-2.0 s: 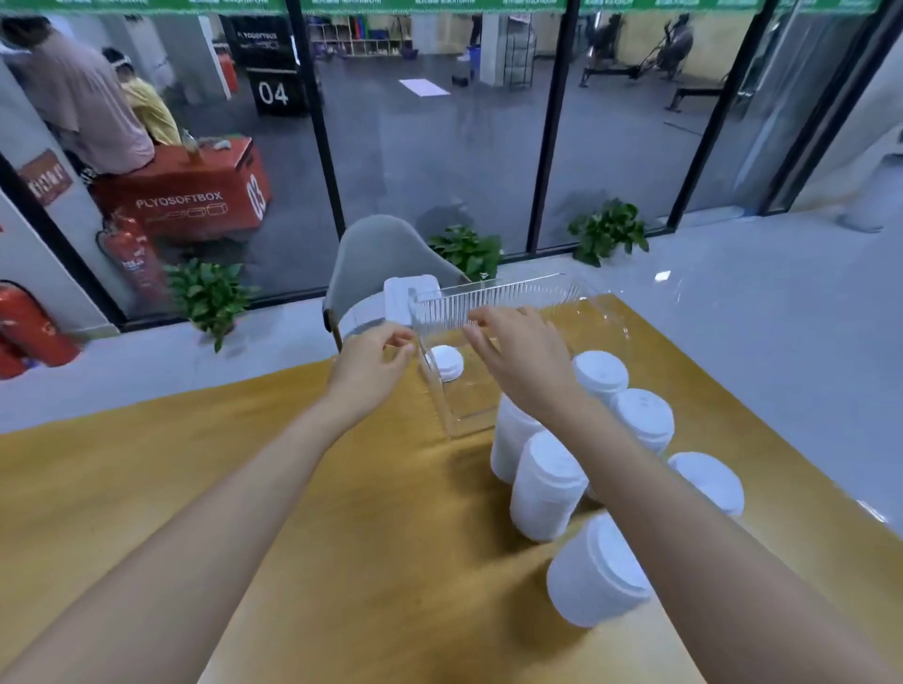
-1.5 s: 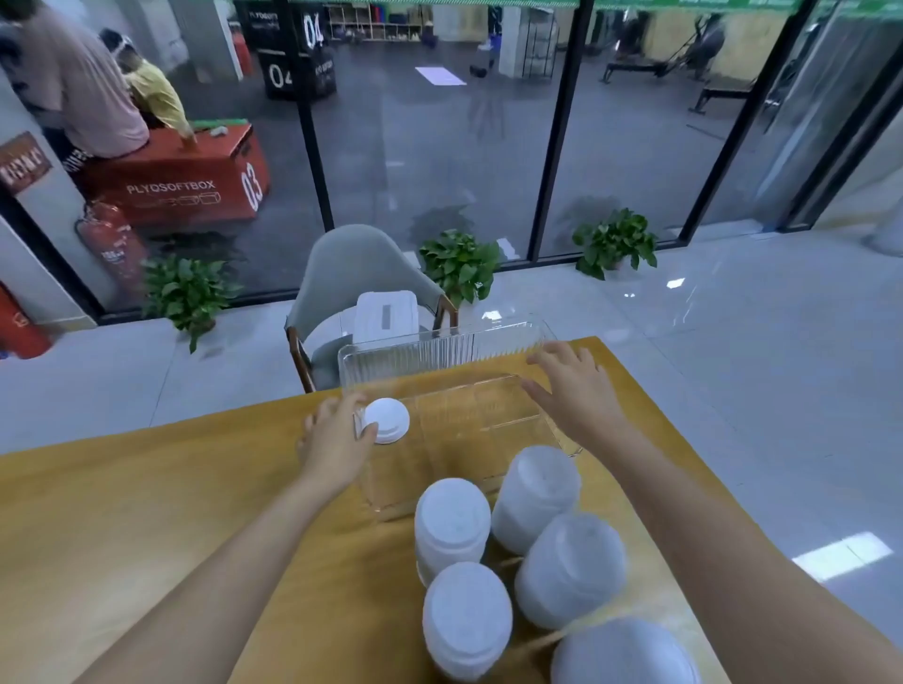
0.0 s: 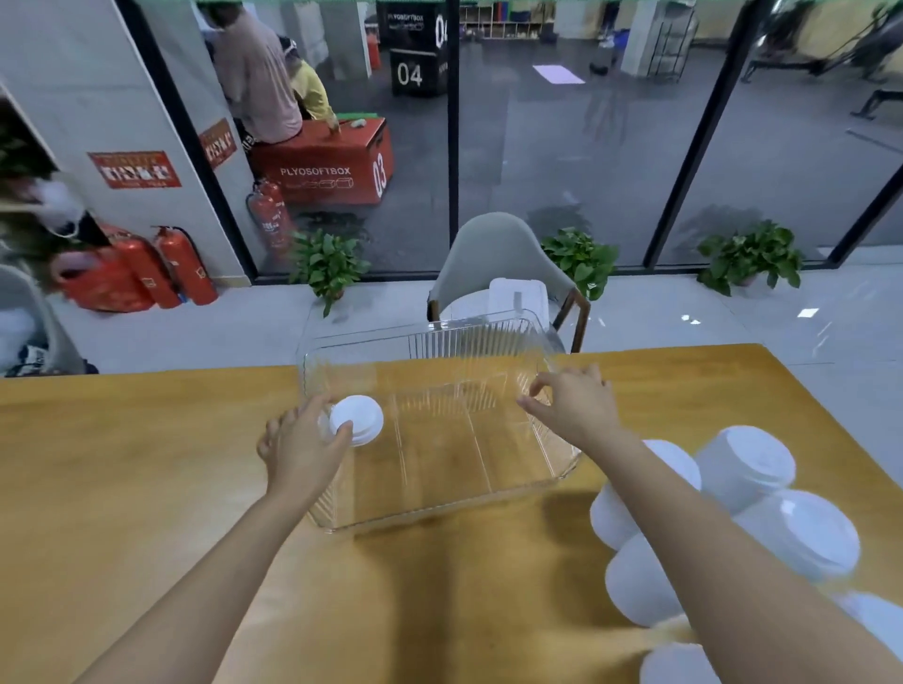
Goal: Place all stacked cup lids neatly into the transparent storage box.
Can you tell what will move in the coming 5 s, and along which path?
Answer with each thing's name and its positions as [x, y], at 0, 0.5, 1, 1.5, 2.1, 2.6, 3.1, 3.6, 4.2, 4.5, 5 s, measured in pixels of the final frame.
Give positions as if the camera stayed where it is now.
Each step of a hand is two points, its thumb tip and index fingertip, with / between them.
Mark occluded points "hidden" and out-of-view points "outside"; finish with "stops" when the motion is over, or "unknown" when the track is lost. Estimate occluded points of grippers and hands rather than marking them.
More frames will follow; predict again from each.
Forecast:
transparent storage box: [437, 420] [390, 562] outside stops
stack of white cup lids: [680, 667] [680, 667] [680, 667] [680, 667] [680, 667] [680, 667] outside [701, 656] outside outside outside
left hand: [346, 423]/[337, 400] [299, 540]/[290, 524] [368, 617]/[352, 580] outside/[375, 631] outside outside outside outside outside outside outside
right hand: [516, 393]/[532, 394] [488, 527]/[518, 509] [459, 613]/[484, 579] [441, 671]/[464, 619] outside outside outside outside/[736, 673] outside outside outside

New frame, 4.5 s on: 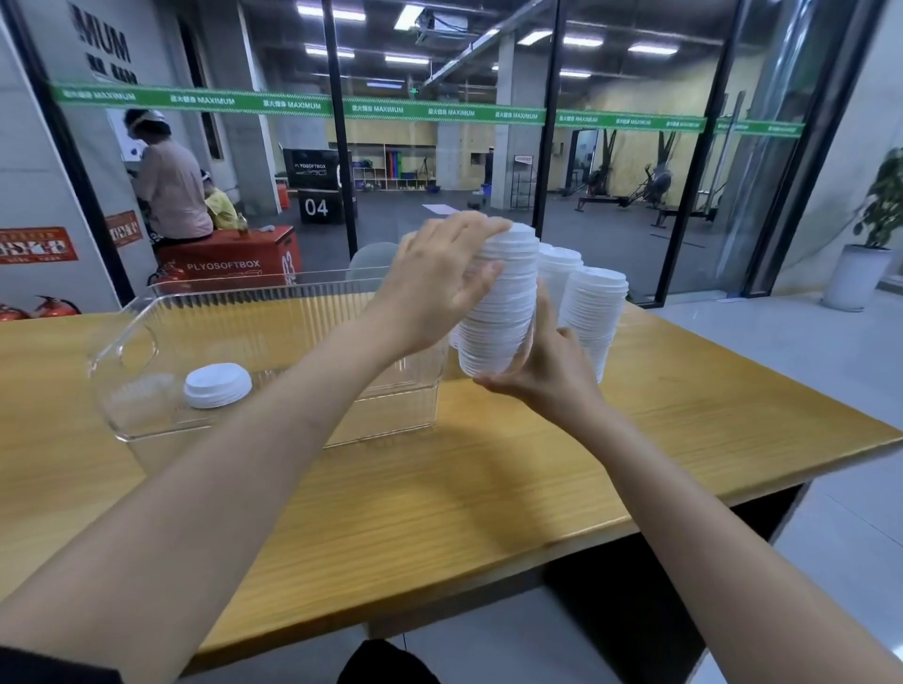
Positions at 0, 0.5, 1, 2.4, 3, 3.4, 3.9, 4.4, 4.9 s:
stack of white cup lids: [498, 300] [347, 255] [222, 304] [224, 343] [229, 338] [206, 339] stops
left hand: [494, 259]/[503, 225] [320, 201]/[330, 162] [183, 254]/[200, 231] [236, 328]/[202, 263] [235, 324]/[201, 268] [306, 335]/[283, 279] [508, 375]/[509, 338] [525, 378]/[520, 347] [525, 380]/[518, 353]
right hand: [467, 375]/[530, 276] [313, 338]/[375, 225] [186, 368]/[242, 303] [311, 369]/[327, 386] [312, 370]/[329, 390] [364, 388]/[376, 387] [529, 399]/[532, 394] [576, 382]/[618, 345] [547, 377]/[609, 329]

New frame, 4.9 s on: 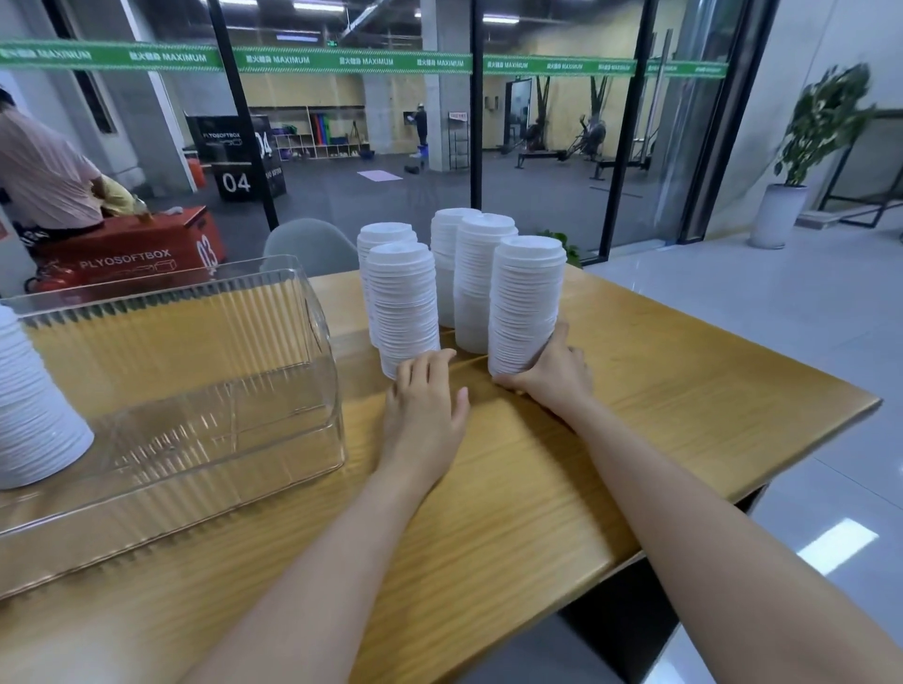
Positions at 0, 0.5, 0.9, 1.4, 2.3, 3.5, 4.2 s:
stack of white cup lids: [523, 309] [518, 331] [502, 365] [460, 377] [160, 278] [128, 366] [130, 358]
left hand: [461, 388]/[449, 353] [466, 387]/[455, 350] [489, 323]/[476, 263] [445, 329]/[444, 286] outside/[44, 110] [139, 367]/[88, 258] [131, 397]/[64, 276]
right hand: [489, 377]/[557, 309] [484, 398]/[543, 349] [469, 452]/[521, 369] [445, 478]/[482, 368] [146, 427]/[224, 236] [178, 417]/[200, 371] [165, 415]/[176, 400]

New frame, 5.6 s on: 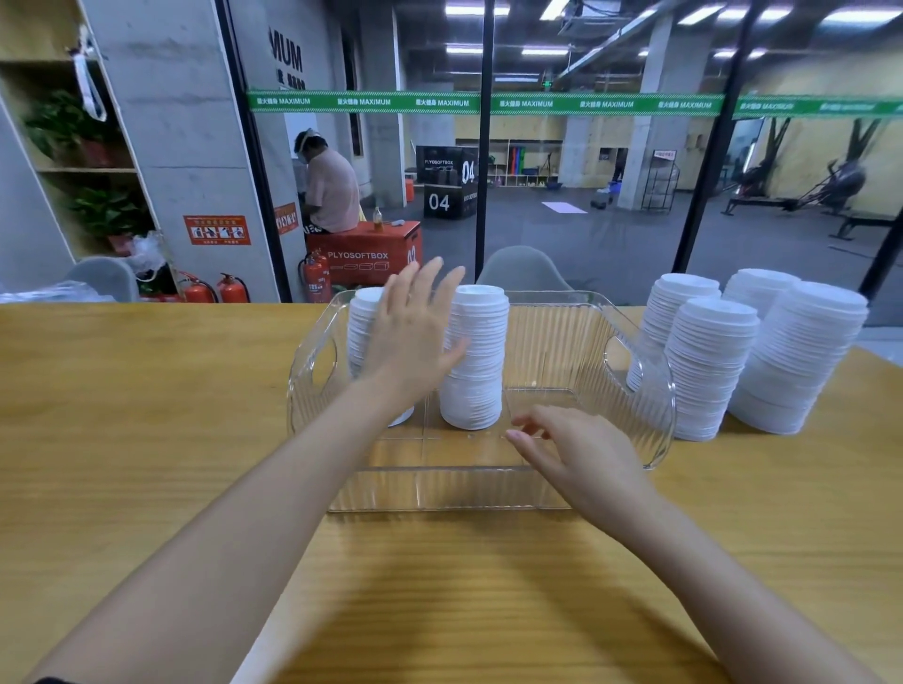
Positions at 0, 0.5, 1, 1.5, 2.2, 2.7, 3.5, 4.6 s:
stack of white cup lids: [799, 357] [799, 357] [799, 357] [799, 357] [799, 357] [798, 354] [823, 381] [893, 523]
left hand: [466, 338]/[453, 265] [492, 389]/[493, 289] [437, 335]/[391, 284] [542, 357]/[499, 308] [803, 450]/[785, 419] [778, 439]/[751, 411] [773, 428]/[744, 393] outside
right hand: [505, 428]/[510, 424] [536, 439]/[522, 441] [537, 438]/[528, 450] [600, 463]/[597, 459] [821, 475]/[832, 433] [743, 421]/[846, 366] [767, 444]/[869, 393] [790, 608]/[896, 479]

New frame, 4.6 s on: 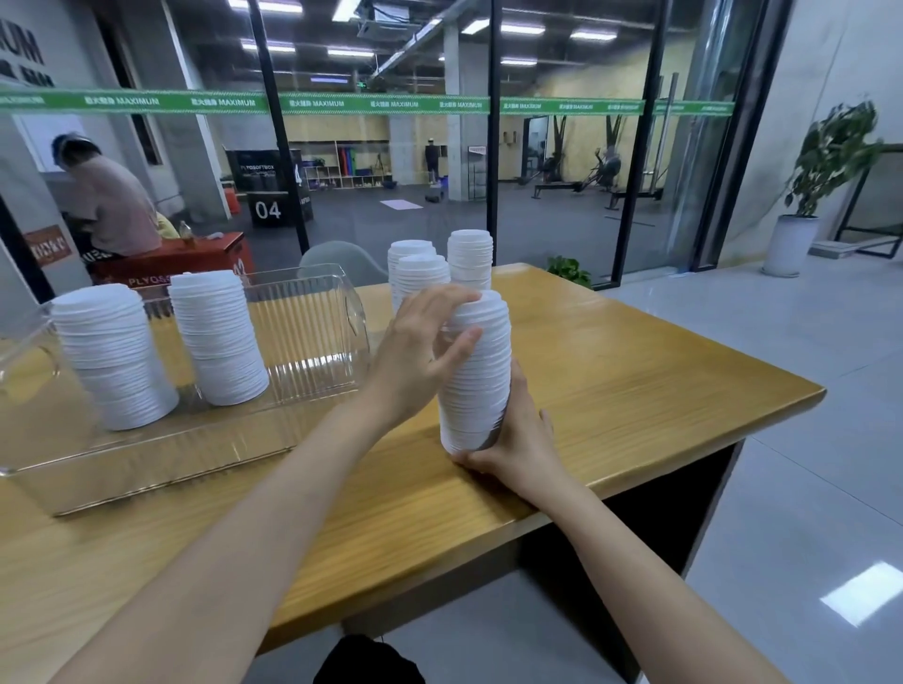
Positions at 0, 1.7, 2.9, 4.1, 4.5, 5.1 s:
stack of white cup lids: [476, 372] [292, 323] [298, 318] stops
left hand: [477, 324]/[477, 297] [283, 275]/[287, 253] [305, 376]/[321, 294] [375, 313]/[373, 265] [440, 360]/[449, 320] [424, 354]/[413, 329]
right hand: [445, 451]/[500, 349] [290, 384]/[327, 319] [296, 392]/[311, 400] [403, 398]/[400, 383] [479, 369]/[482, 356] [428, 369]/[468, 305]

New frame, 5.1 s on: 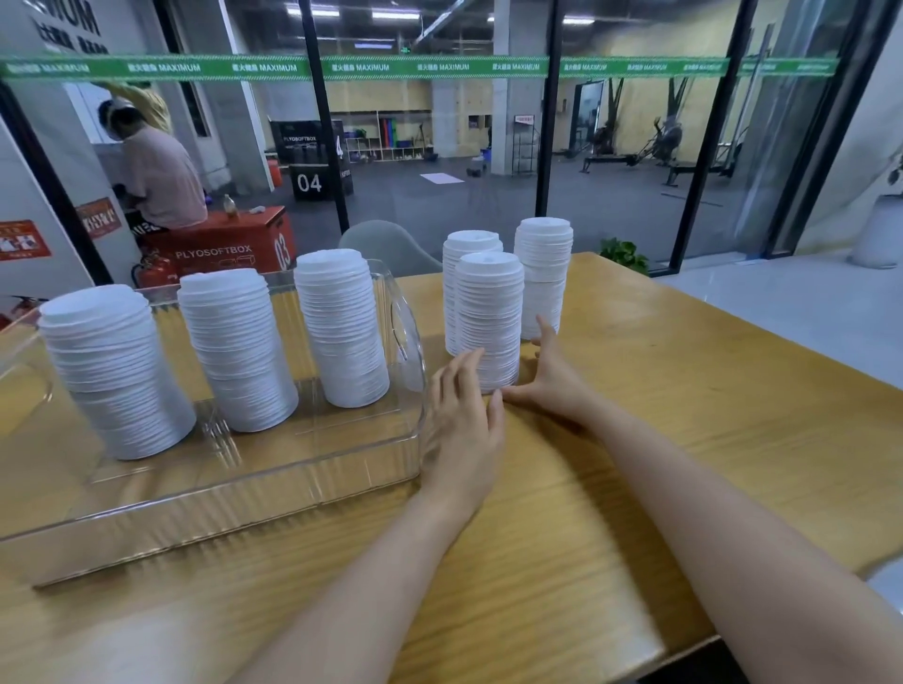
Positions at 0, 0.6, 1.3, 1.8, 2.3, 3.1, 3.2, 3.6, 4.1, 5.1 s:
stack of white cup lids: [488, 322] [495, 319] [575, 381] [501, 406] [168, 344] [30, 412] [40, 431] [27, 454] [39, 446] [34, 449]
left hand: [495, 390]/[478, 351] [496, 391]/[479, 351] [576, 331]/[573, 289] [486, 323]/[492, 270] [119, 244]/[142, 187] outside/[5, 328] [10, 389]/[23, 346] [84, 443]/[45, 357] [89, 462]/[27, 351] [542, 435]/[547, 353]
right hand: [490, 394]/[540, 315] [473, 391]/[511, 306] [551, 471]/[600, 341] [460, 509]/[560, 323] [178, 473]/[280, 263] [88, 510]/[119, 359] [94, 509]/[127, 364] [149, 466]/[188, 450] [153, 464]/[215, 473] [549, 420]/[557, 410]

